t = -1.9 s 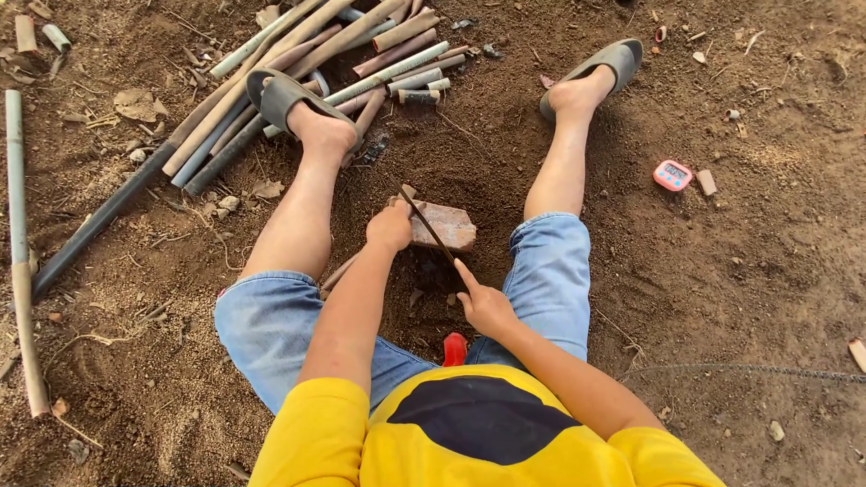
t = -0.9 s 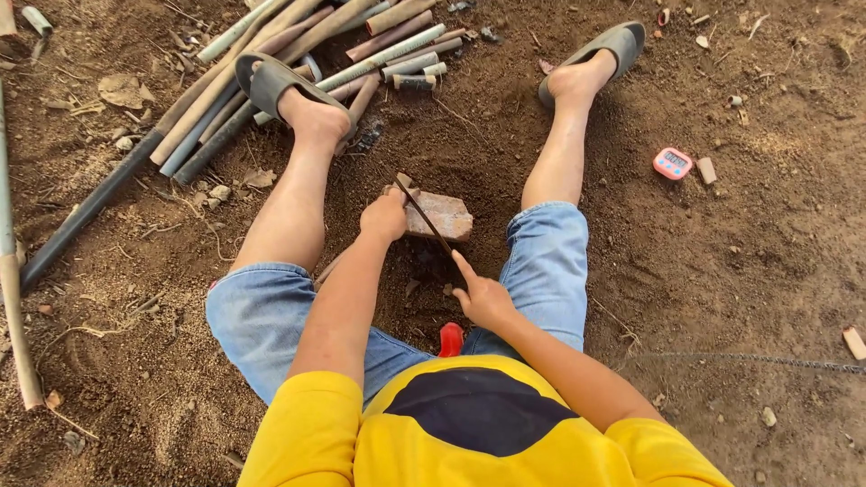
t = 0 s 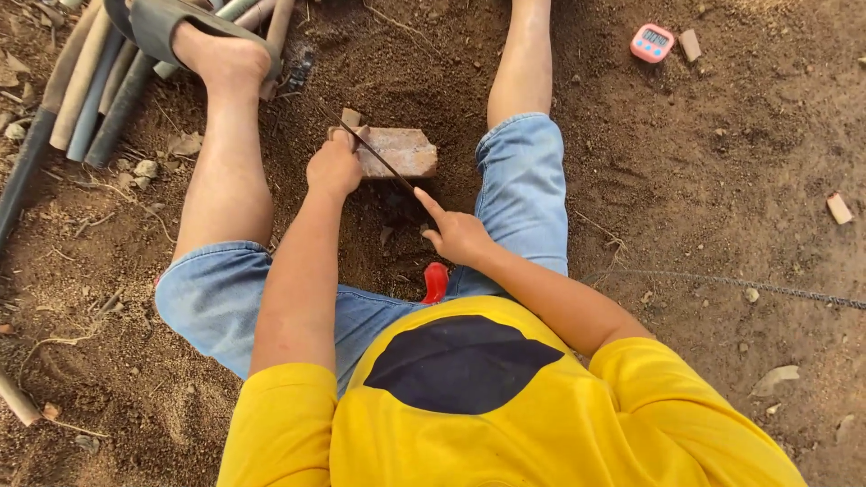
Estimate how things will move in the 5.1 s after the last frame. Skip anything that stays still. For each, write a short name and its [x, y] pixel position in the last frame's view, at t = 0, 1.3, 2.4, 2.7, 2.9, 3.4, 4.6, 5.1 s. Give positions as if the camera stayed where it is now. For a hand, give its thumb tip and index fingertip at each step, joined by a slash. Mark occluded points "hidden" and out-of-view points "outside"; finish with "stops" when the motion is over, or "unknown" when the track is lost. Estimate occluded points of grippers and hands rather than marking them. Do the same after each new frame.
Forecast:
right hand: [427, 232]/[418, 188] [419, 232]/[410, 185] [426, 229]/[415, 186] [418, 215]/[404, 176] [430, 223]/[417, 187] [429, 220]/[416, 184] [420, 208]/[404, 173] [424, 211]/[408, 177]

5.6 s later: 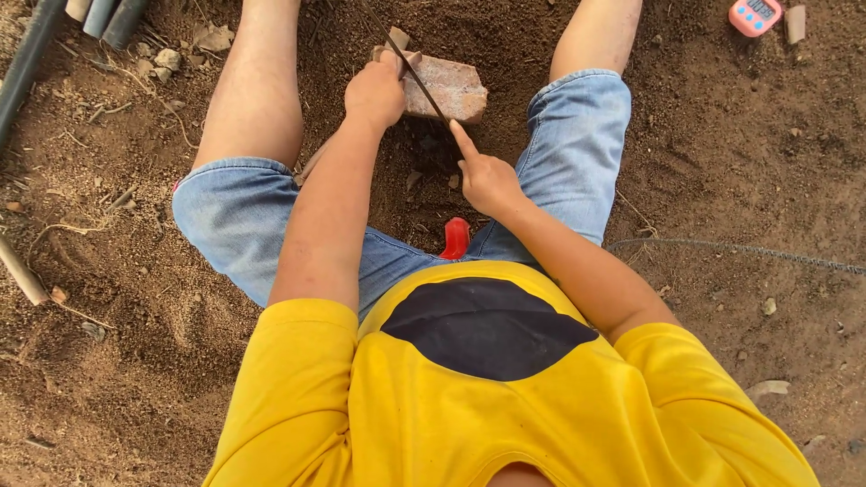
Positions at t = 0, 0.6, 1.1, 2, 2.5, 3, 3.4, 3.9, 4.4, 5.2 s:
dark hacksaw blade: [421, 84] [425, 91] [424, 89] [428, 95] [427, 101] [426, 99] [426, 99] stops
right hand: [462, 163]/[454, 120] [469, 180]/[464, 137] [465, 174]/[462, 131] [468, 175]/[468, 134] [465, 173]/[476, 182] [461, 173]/[474, 177] [461, 173]/[473, 176] [458, 171]/[470, 174] [457, 172]/[470, 175] [452, 163]/[465, 169]

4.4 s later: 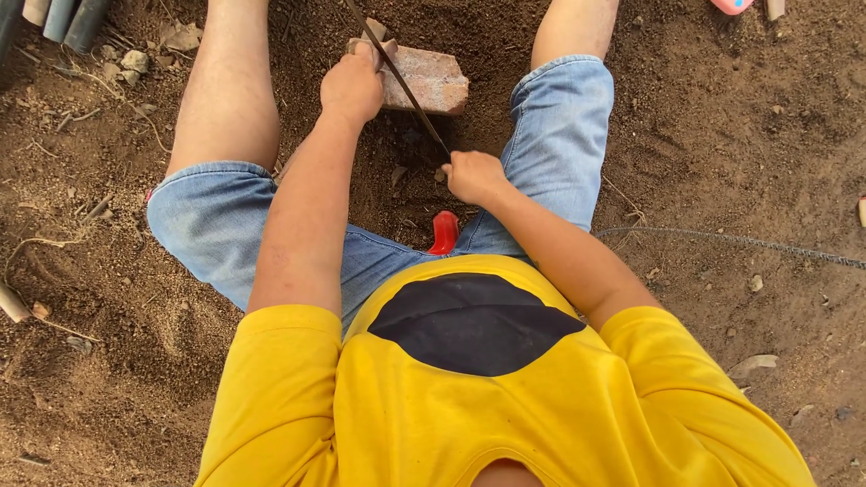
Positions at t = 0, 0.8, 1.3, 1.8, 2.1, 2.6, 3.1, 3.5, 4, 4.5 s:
right hand: [443, 165]/[457, 167] [437, 156]/[451, 162] [438, 159]/[452, 164] [440, 163]/[454, 167] [432, 149]/[447, 156] [436, 149]/[451, 155] stops

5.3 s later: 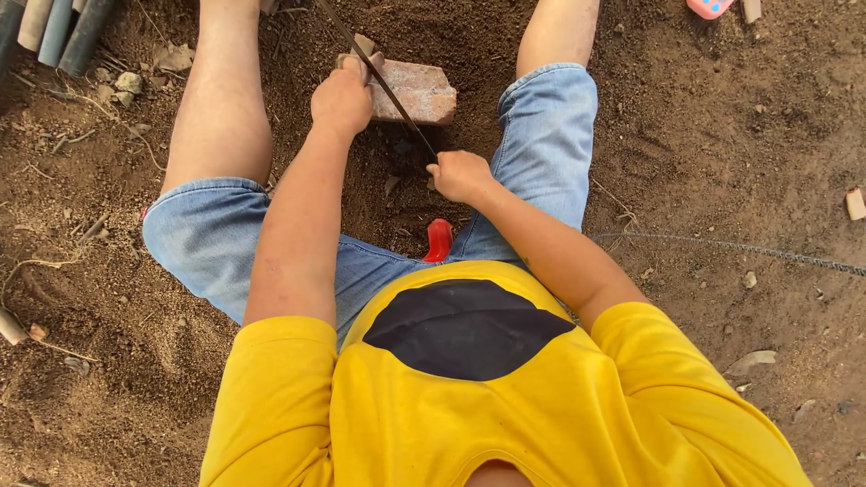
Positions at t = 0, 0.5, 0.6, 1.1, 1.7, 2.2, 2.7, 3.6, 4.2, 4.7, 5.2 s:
right hand: [428, 165]/[443, 171] [430, 165]/[445, 171] [425, 170]/[441, 170] [428, 166]/[444, 171] [436, 182]/[452, 185] [435, 180]/[451, 184] [431, 171]/[448, 177] [429, 170]/[445, 176] [429, 170]/[444, 176] [433, 177]/[449, 180] [437, 182]/[453, 183]

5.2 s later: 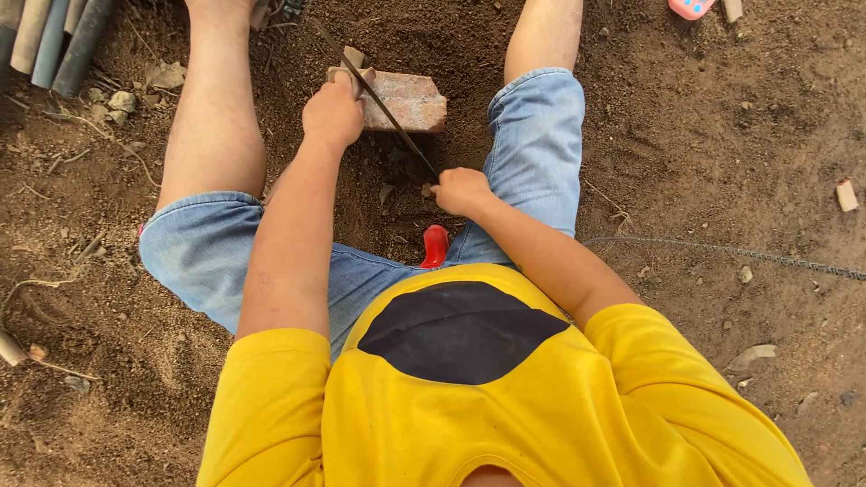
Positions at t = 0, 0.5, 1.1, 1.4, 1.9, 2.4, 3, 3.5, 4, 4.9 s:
dark hacksaw blade: [388, 114] [388, 113] [384, 107] [388, 113] [387, 114] [386, 114] [388, 112] [382, 105] stops
right hand: [432, 188]/[448, 188] [427, 186]/[445, 188] [422, 173]/[441, 176] [427, 187]/[446, 187] [425, 188]/[446, 192] [427, 176]/[437, 177] [424, 171]/[425, 152] [418, 164]/[422, 146] [414, 159]/[426, 158] [419, 174]/[434, 173]

